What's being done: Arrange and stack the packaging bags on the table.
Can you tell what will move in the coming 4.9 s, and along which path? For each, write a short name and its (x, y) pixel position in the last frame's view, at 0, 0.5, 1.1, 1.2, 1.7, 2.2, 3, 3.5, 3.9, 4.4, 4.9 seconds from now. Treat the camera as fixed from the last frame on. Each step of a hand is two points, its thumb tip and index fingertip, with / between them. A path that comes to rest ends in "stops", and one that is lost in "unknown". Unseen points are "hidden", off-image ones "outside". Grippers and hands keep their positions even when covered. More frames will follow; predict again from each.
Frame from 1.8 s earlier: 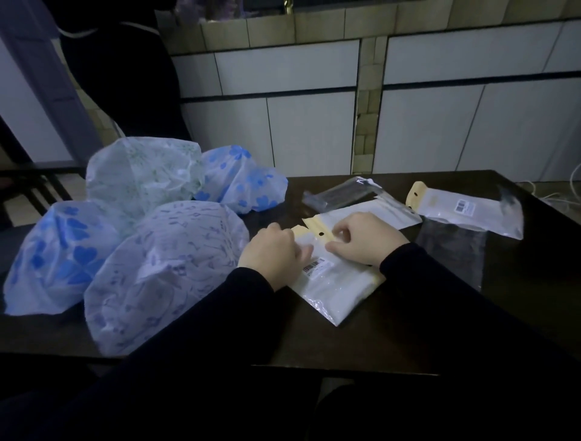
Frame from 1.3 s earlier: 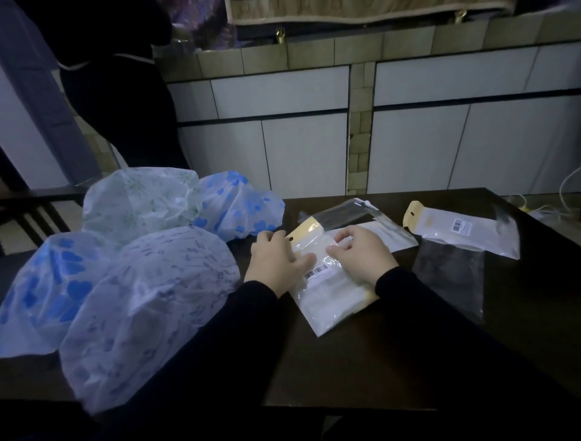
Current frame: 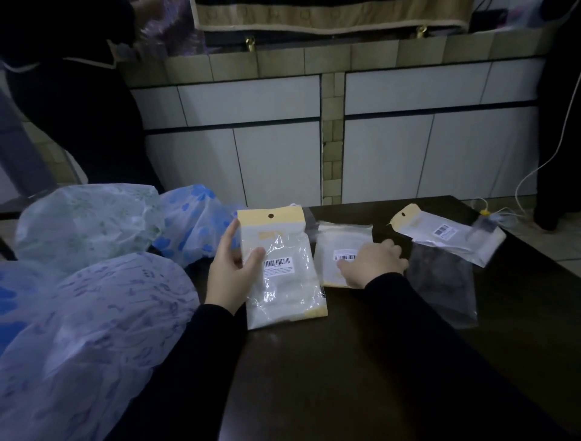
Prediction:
white packaging bag with yellow header: (281, 268) (278, 270) (279, 285) (279, 293) (268, 294) (275, 298) (332, 308) (331, 310) (342, 310) (343, 303) (337, 298)
white packaging bag with yellow header: (345, 256) (354, 227) (269, 246) (268, 243) (254, 242) (264, 248) (343, 260) (341, 265) (356, 277) (362, 274) (357, 271)
clear plastic bag: (310, 221) (310, 221) (310, 221) (310, 221) (295, 218) (318, 194) (336, 236) (335, 244) (349, 235) stops
clear plastic bag: (443, 282) (443, 282) (443, 282) (443, 282) (443, 282) (443, 282) (420, 292) (405, 275) (347, 243) (345, 242) (342, 244)
white packaging bag with yellow header: (448, 235) (448, 235) (448, 235) (448, 235) (448, 235) (448, 235) (448, 235) (448, 235) (448, 235) (448, 235) (414, 234)
left hand: (261, 249)/(237, 218) (258, 249)/(239, 222) (257, 251)/(243, 223) (252, 250)/(236, 224) (241, 249)/(228, 226) (250, 249)/(235, 225) (308, 243)/(298, 216) (305, 246)/(294, 221) (312, 239)/(308, 214) (319, 243)/(315, 216) (318, 244)/(312, 219)
right hand: (344, 263)/(372, 254) (360, 229)/(372, 197) (276, 234)/(285, 217) (293, 208)/(297, 212) (292, 241)/(301, 231) (334, 217)/(332, 191) (398, 240)/(406, 230) (405, 269)/(410, 235) (345, 234)/(349, 203) (345, 220)/(355, 201) (386, 234)/(386, 228)

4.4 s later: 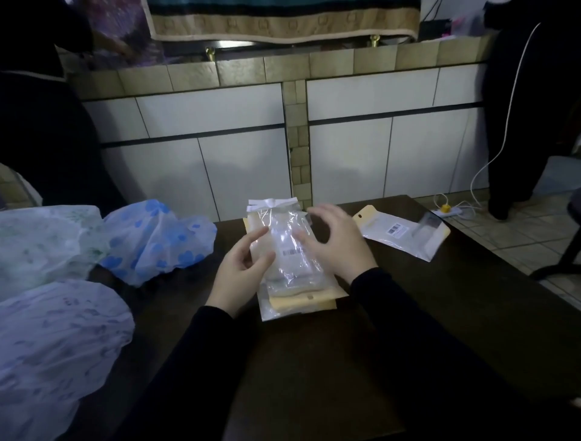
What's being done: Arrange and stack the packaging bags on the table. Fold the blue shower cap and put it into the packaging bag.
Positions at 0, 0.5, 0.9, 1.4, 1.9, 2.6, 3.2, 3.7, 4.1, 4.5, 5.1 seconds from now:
white packaging bag with yellow header: (290, 310) (287, 306) (288, 306) (269, 305) (265, 302) (293, 297) (373, 290) (420, 285) (400, 282) stops
white packaging bag with yellow header: (298, 282) (296, 281) (296, 282) (275, 284) (279, 291) (307, 288) (383, 282) (423, 275) (415, 271) stops
clear plastic bag: (283, 244) (282, 245) (283, 246) (258, 244) hidden hidden hidden hidden hidden hidden hidden
clear plastic bag: (290, 250) (289, 253) (289, 253) (267, 251) hidden hidden hidden hidden hidden hidden hidden
white packaging bag with yellow header: (401, 231) (366, 236) (349, 241) (327, 227) (269, 235) (293, 239) (371, 247) (392, 242) (402, 240) stops
blue floral shower cap: (156, 241) (156, 241) (156, 241) (156, 241) (156, 241) (156, 241) (156, 241) (156, 241) (156, 241) (156, 241) (181, 230)
left hand: (273, 252)/(268, 226) (272, 252)/(266, 229) (272, 253)/(267, 231) (250, 254)/(243, 231) (242, 244)/(231, 218) (253, 253)/(242, 238) (275, 274)/(261, 263) (274, 275)/(260, 262) (275, 275)/(264, 260) (189, 276)/(177, 243) (180, 254)/(170, 244)
right hand: (296, 228)/(306, 208) (341, 237)/(341, 231) (356, 251)/(357, 227) (325, 234)/(348, 203) (266, 238)/(295, 208) (304, 240)/(315, 214) (382, 227)/(393, 221) (354, 263)/(361, 254) (331, 254)/(336, 243) (227, 260)/(223, 240) (210, 245)/(210, 239)

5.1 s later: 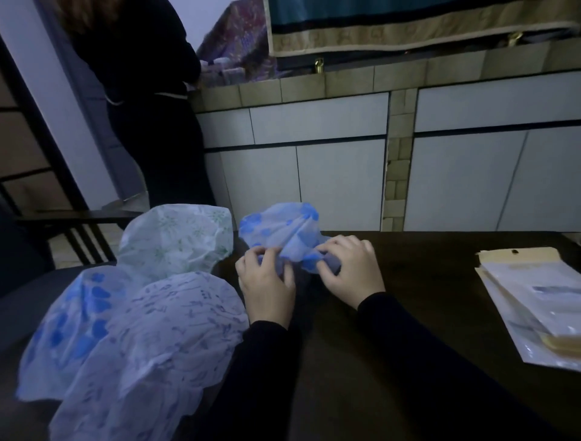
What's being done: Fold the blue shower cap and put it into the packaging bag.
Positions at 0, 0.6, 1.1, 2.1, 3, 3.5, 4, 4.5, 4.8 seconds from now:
blue floral shower cap: (286, 236) (363, 246) (370, 277) (355, 296) (350, 299) (358, 295) (366, 295) (360, 293) (363, 308)
left hand: (288, 262)/(280, 251) (297, 220)/(293, 203) (330, 239)/(331, 230) (311, 242)/(323, 225) (309, 223)/(305, 241) (343, 260)/(335, 250) (322, 269)/(315, 258) (357, 309)/(321, 284) (354, 256)/(338, 239)
right hand: (318, 258)/(316, 252) (424, 194)/(405, 198) (419, 228)/(398, 232) (381, 231)/(378, 239) (382, 221)/(386, 221) (384, 278)/(378, 275) (362, 276)/(374, 260) (380, 319)/(377, 279) (363, 256)/(359, 239)

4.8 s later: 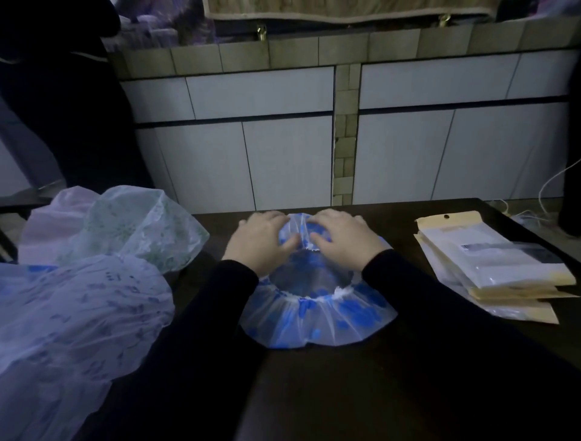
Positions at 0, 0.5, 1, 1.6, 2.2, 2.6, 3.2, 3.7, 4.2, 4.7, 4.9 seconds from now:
blue floral shower cap: (313, 282) (306, 277) (303, 275) (305, 263) (304, 255) (298, 261) stops
left hand: (301, 230)/(286, 215) (298, 250)/(278, 243) (293, 265)/(263, 257) (303, 299)/(298, 276) (256, 244)/(245, 261) (251, 257)/(242, 256) (266, 237)/(258, 244) (290, 253)/(281, 237) (294, 261)/(282, 238) (284, 262)/(271, 239) (289, 264)/(273, 244)
right hand: (310, 229)/(306, 213) (308, 241)/(309, 230) (314, 270)/(320, 240) (344, 280)/(338, 270) (357, 230)/(360, 241) (348, 243)/(355, 242) (323, 230)/(326, 236) (320, 231)/(321, 236) (297, 254)/(296, 241) (307, 253)/(310, 229) (291, 259)/(295, 239)

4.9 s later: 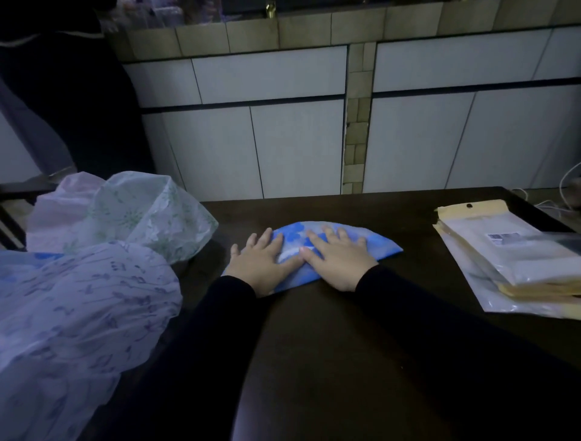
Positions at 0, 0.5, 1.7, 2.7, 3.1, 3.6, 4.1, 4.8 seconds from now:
blue floral shower cap: (309, 252) (308, 251) (317, 252) (314, 245) (313, 245) (314, 240) (318, 241) (327, 236)
left hand: (300, 255)/(284, 233) (308, 259)/(302, 245) (329, 313)/(329, 286) (319, 272)/(316, 275) (318, 280)/(323, 275) (317, 274)/(316, 274) (316, 260)/(310, 262) (315, 273)/(314, 261)
right hand: (303, 249)/(307, 229) (308, 247)/(312, 233) (359, 288)/(354, 292) (346, 256)/(356, 267) (349, 267)/(345, 267) (344, 267)/(345, 265) (344, 249)/(348, 254) (339, 267)/(342, 258)

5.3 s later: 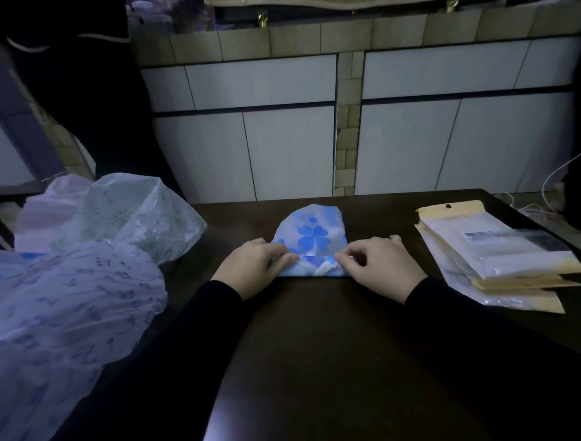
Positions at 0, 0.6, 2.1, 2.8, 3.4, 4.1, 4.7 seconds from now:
blue floral shower cap: (311, 242) (311, 242) (312, 243) (310, 254) (313, 253) (311, 257) (316, 257)
left hand: (292, 256)/(288, 262) (285, 262)/(298, 263) (297, 272)/(296, 256) (289, 260)/(292, 252) (291, 272)/(293, 261) (287, 257)/(293, 252) (303, 269)/(302, 252)
right hand: (336, 247)/(339, 257) (329, 257)/(326, 257) (329, 261)/(329, 246) (327, 248)/(330, 242) (328, 264)/(328, 248) (326, 244)/(338, 248) (324, 264)/(328, 246)

